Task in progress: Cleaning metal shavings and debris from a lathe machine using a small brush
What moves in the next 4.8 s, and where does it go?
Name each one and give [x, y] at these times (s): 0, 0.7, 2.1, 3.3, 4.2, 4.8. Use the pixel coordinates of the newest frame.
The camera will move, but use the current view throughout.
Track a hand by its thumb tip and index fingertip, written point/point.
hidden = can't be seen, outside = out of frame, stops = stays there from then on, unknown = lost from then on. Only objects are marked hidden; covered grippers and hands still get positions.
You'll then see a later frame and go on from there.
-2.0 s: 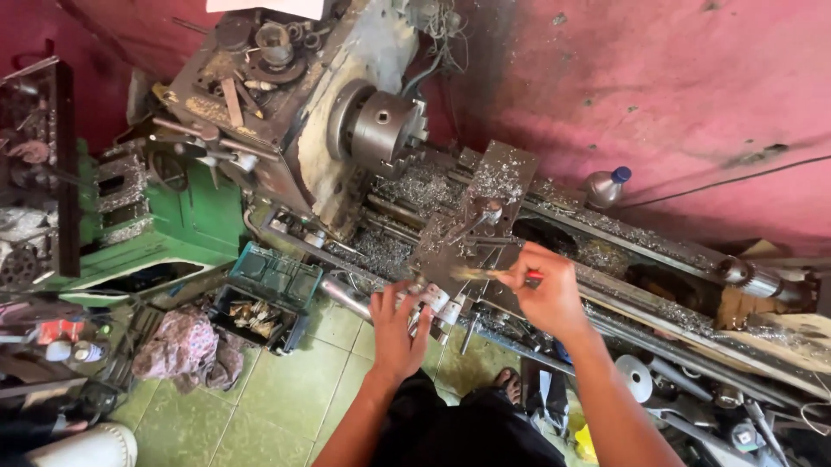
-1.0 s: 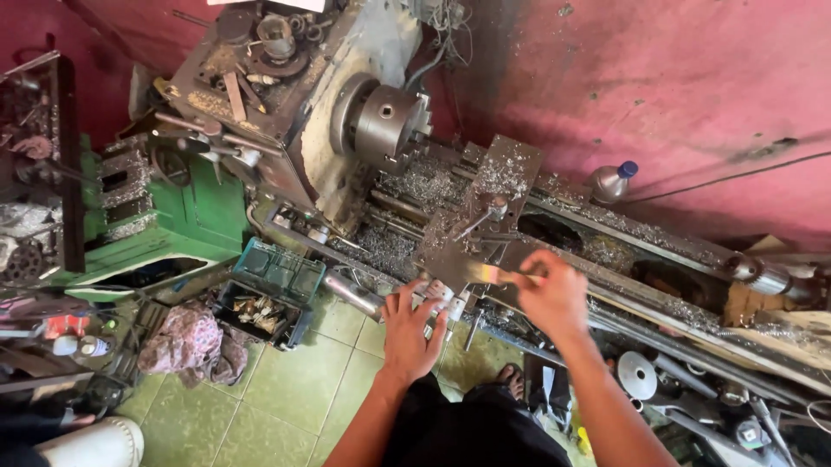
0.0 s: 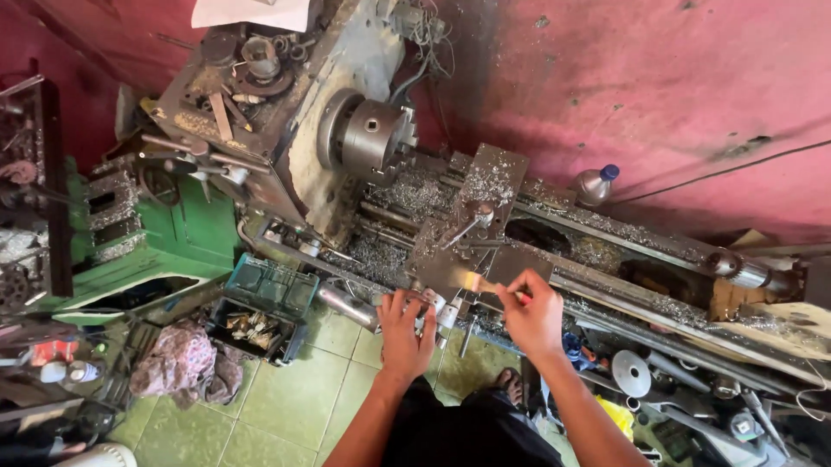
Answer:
small paintbrush with red-tipped wooden handle: [488, 287] [515, 270] [490, 292] [480, 284] [490, 283] [490, 285]
left hand: [430, 309]/[425, 316] [432, 306]/[428, 311] [415, 313]/[411, 300] [408, 304]/[408, 299] [426, 297]/[425, 292] [432, 296]/[433, 291]
right hand: [500, 289]/[510, 297] [529, 277]/[533, 286] [504, 295]/[514, 291] [494, 293]/[492, 304] [499, 296]/[497, 291] [500, 294]/[499, 290]

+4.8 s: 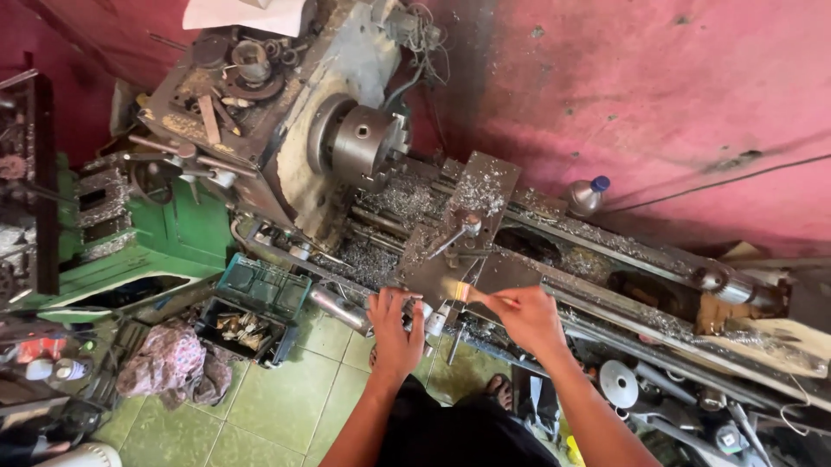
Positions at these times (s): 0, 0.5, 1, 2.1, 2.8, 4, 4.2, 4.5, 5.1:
small paintbrush with red-tipped wooden handle: [476, 296] [472, 304] [475, 302] [499, 292] [485, 296] [512, 278] [527, 275] [547, 254] [489, 270]
small dark metal part: [409, 307] [406, 305] [398, 300] [398, 302] [394, 300] [415, 262] [413, 257] [412, 260] [411, 265]
left hand: [418, 305]/[419, 300] [414, 305]/[414, 299] [410, 296]/[410, 292] [408, 297]/[409, 294] [401, 297]/[406, 289] [443, 252]/[439, 246] [439, 251]/[436, 240] [437, 252]/[438, 241] [436, 271]/[433, 240]
right hand: [485, 305]/[485, 301] [486, 308]/[493, 308] [484, 300]/[494, 302] [515, 286]/[519, 298] [500, 291]/[505, 301] [530, 276]/[533, 293] [547, 272]/[549, 288] [562, 256]/[562, 273] [501, 263]/[504, 281]

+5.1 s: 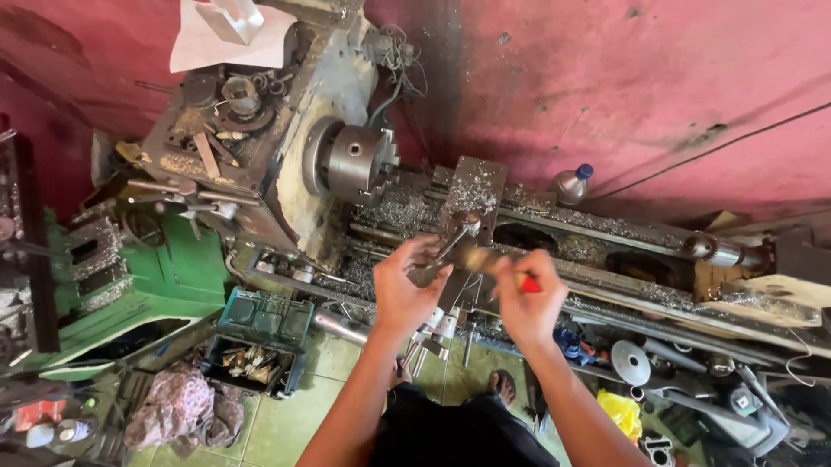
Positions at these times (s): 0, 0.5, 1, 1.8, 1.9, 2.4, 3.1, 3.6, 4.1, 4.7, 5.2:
small paintbrush with red-tipped wooden handle: [496, 266] [465, 278] [490, 254] [524, 234] [544, 231] [471, 295] [531, 219] [527, 216] [530, 242] [503, 237] [492, 267]
small dark metal part: [421, 271] [393, 274] [396, 276] [438, 256] [425, 258] [394, 257] [429, 256] [427, 262] [423, 263] [417, 264] [408, 267]
left hand: [446, 274]/[439, 244] [411, 268]/[409, 241] [416, 260]/[415, 246] [454, 257]/[443, 250] [451, 254]/[439, 254] [421, 245]/[416, 258] [452, 250]/[443, 239] [446, 258]/[443, 249] [444, 256]/[441, 252] [432, 252]/[432, 252] [423, 255]/[424, 258]
right hand: [507, 258]/[512, 275] [459, 275]/[476, 287] [491, 249]/[505, 260] [537, 228]/[546, 238] [553, 225]/[562, 237] [468, 296]/[484, 310] [554, 197]/[561, 216] [544, 196]/[554, 209] [551, 222]/[556, 234] [520, 218]/[524, 231] [480, 258]/[492, 277]

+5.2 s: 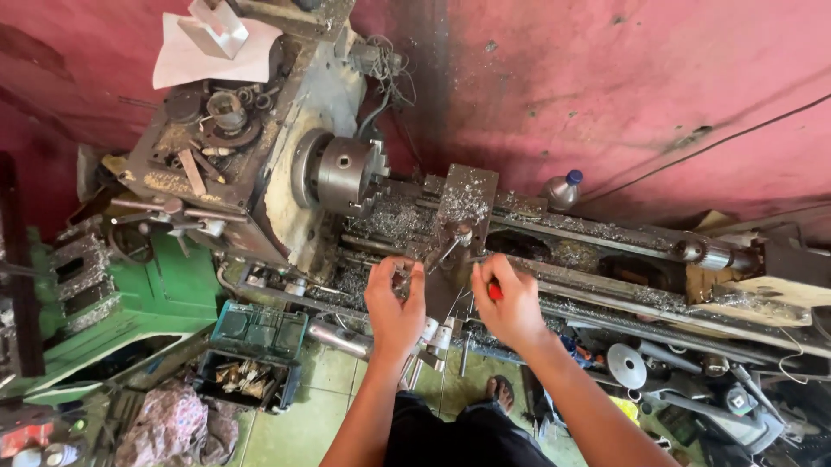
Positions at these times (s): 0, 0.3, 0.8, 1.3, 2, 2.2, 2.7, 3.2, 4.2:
small paintbrush with red-tipped wooden handle: [486, 279] [476, 291] [483, 282] [488, 283] [488, 275] [496, 254] stops
right hand: [473, 270]/[485, 288] [476, 281]/[483, 296] [486, 276]/[492, 298] [489, 286]/[487, 292] [485, 287]/[475, 293] [499, 267]/[497, 275] [501, 266]/[494, 275] [494, 262]/[490, 267] [498, 256]/[495, 259]

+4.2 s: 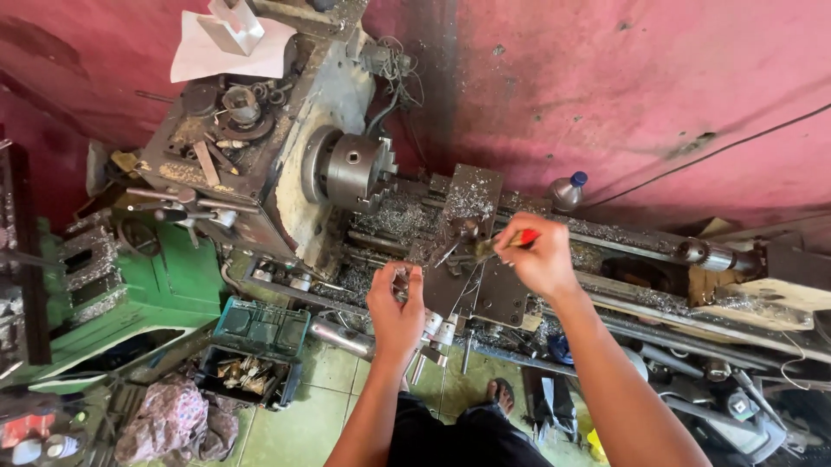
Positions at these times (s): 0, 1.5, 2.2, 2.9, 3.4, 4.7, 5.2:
small paintbrush with red-tipped wooden handle: [499, 244] [476, 275] [510, 217] [469, 194] [473, 195] [495, 204] [498, 197]
small dark metal part: [401, 285] [398, 283] [399, 282] [401, 277] [402, 269] [422, 275] [420, 274]
left hand: [418, 273]/[422, 271] [415, 271]/[417, 276] [414, 270]/[416, 273] [417, 265]/[418, 269] [420, 256]/[420, 259] [444, 268]/[438, 265] [445, 265]/[438, 258]
right hand: [504, 250]/[501, 253] [472, 279]/[477, 282] [506, 218]/[512, 217] [461, 198]/[468, 189] [461, 194]/[471, 184] [481, 191]/[494, 193] [478, 184]/[489, 192]

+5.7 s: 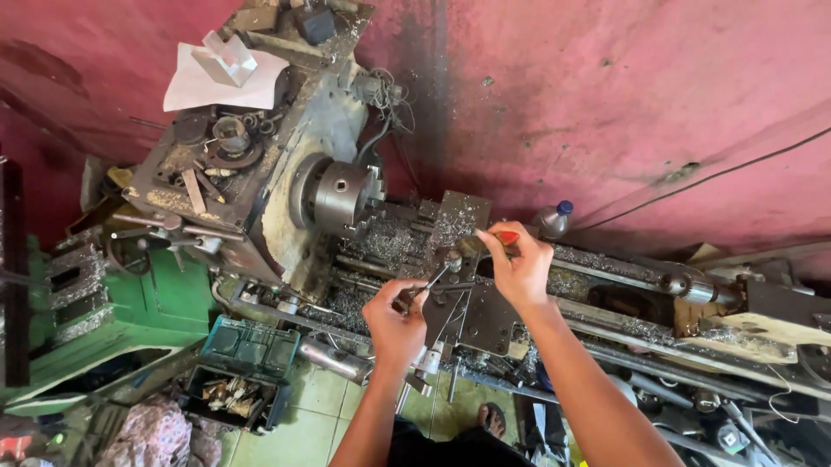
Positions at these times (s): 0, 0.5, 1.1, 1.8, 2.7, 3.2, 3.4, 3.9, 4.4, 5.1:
small paintbrush with red-tipped wooden handle: [484, 241] [507, 250] [522, 277] [448, 340] [475, 316] [517, 300] [480, 318] [464, 341] [435, 352] [462, 348]
small dark metal part: [404, 301] [380, 301] [396, 317] [385, 318] [366, 323] [386, 320] [390, 318] [377, 323] [369, 323] [351, 352]
left hand: [428, 295]/[427, 289] [408, 289]/[404, 281] [416, 310]/[416, 303] [400, 317]/[400, 299] [381, 319]/[380, 306] [402, 318]/[404, 305] [407, 319]/[408, 304] [392, 324]/[391, 302] [383, 322]/[382, 302] [364, 349]/[358, 320]
right hand: [480, 231]/[487, 239] [510, 228]/[511, 233] [549, 266]/[548, 273] [456, 332]/[457, 346] [483, 316]/[485, 327] [531, 316]/[514, 335] [484, 334]/[473, 356] [474, 348]/[476, 375] [445, 366]/[440, 354] [465, 360]/[462, 352]

